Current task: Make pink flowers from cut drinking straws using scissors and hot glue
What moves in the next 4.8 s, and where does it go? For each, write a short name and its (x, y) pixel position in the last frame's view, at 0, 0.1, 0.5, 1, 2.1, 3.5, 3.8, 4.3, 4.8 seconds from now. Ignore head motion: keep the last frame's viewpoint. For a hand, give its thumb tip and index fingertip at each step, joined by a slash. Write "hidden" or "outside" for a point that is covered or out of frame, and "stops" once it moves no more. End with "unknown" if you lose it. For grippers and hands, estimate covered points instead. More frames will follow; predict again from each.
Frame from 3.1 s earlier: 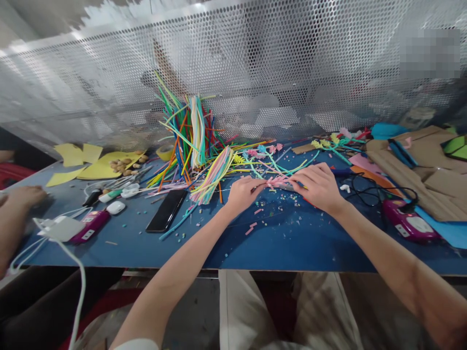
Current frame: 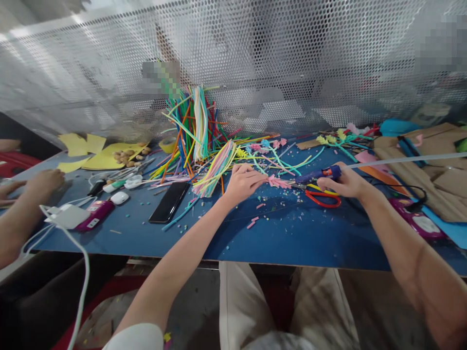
pink straw flower: (279, 182) (276, 178) (266, 167) (265, 164) (267, 166) (279, 173) (279, 174) stops
left hand: (265, 181)/(268, 178) (263, 179)/(265, 176) (258, 170)/(259, 168) (256, 168)/(256, 166) (258, 170)/(258, 168) (265, 177)/(267, 173) stops

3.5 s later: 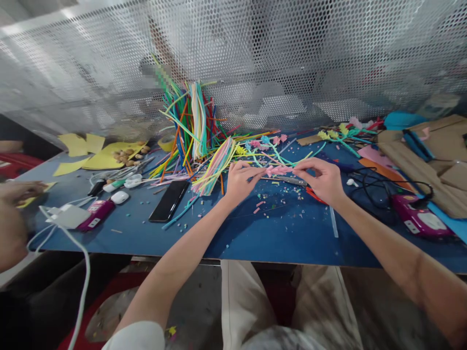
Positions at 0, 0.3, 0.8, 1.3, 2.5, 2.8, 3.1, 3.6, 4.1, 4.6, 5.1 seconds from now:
pink straw flower: (278, 170) (278, 171) (278, 173) (278, 174) (278, 171) (274, 168) (273, 167) (259, 156) (265, 156) (273, 165) (273, 165)
left hand: (264, 174)/(266, 171) (265, 175)/(266, 172) (266, 176)/(266, 174) (265, 175)/(265, 173) (265, 174)/(264, 172) (262, 171)/(262, 169) (262, 172)/(261, 170) (248, 162)/(249, 161) (249, 164)/(250, 162) (257, 170)/(258, 167) (257, 170)/(258, 167)
right hand: (297, 171)/(296, 171) (295, 174)/(294, 175) (294, 173)/(293, 175) (292, 173)/(292, 174) (310, 160)/(303, 161) (309, 188)/(301, 176) (324, 193)/(316, 186) unknown

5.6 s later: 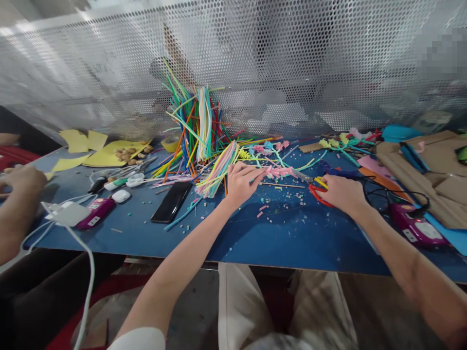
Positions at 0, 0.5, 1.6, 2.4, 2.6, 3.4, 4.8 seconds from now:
pink straw flower: (280, 172) (285, 181) (285, 183) (286, 178) (286, 178) (277, 168) (280, 170)
left hand: (264, 175)/(266, 171) (271, 182)/(271, 179) (273, 184)/(273, 181) (272, 181)/(271, 178) (272, 180)/(271, 178) (263, 173)/(263, 171) (265, 174)/(264, 176)
right hand: (314, 187)/(322, 184) (307, 180)/(302, 179) (303, 182)/(299, 182) (301, 182)/(299, 184) (302, 182)/(300, 185) (319, 186)/(318, 177) (310, 197)/(313, 190)

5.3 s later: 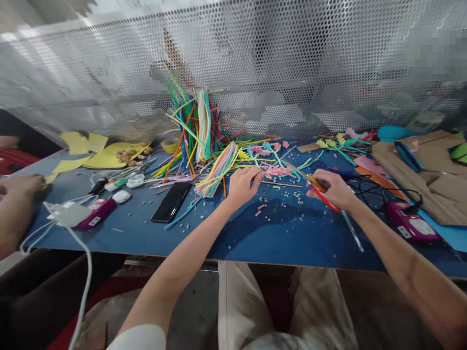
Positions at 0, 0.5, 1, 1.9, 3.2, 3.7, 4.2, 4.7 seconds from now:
red and yellow scissors: (317, 189) (316, 189) (316, 188) (317, 188) (313, 188) (313, 188) (318, 179) (307, 190)
right hand: (304, 194)/(310, 189) (304, 195)/(310, 188) (304, 194)/(311, 189) (305, 193)/(311, 187) (302, 195)/(310, 188) (303, 194)/(310, 188) (306, 183)/(320, 186) (307, 192)/(307, 185)

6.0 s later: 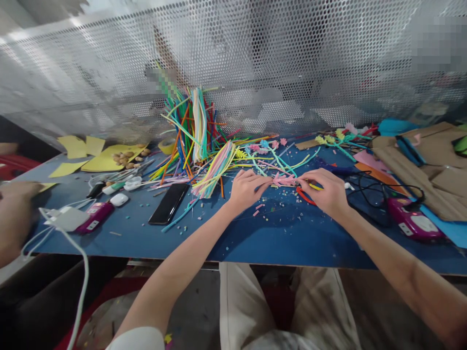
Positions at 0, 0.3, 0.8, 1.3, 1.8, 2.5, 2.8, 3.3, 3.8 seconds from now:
pink straw flower: (284, 181) (283, 181) (285, 178) (285, 180) (284, 180) (284, 180) (283, 181) (282, 178) (273, 173)
left hand: (270, 184)/(271, 182) (270, 184)/(271, 181) (268, 181)/(269, 181) (269, 182)/(268, 183) (269, 182)/(269, 182) (270, 182)/(269, 182) (271, 183)/(270, 183) (268, 180)/(267, 180) (262, 176)/(261, 175)
right hand: (301, 182)/(299, 182) (300, 181)/(300, 182) (301, 182)/(300, 181) (302, 183)/(301, 183) (302, 182)/(299, 180) (300, 183)/(299, 181) (297, 184)/(295, 179) (301, 175)/(300, 175) (294, 166)/(292, 166)

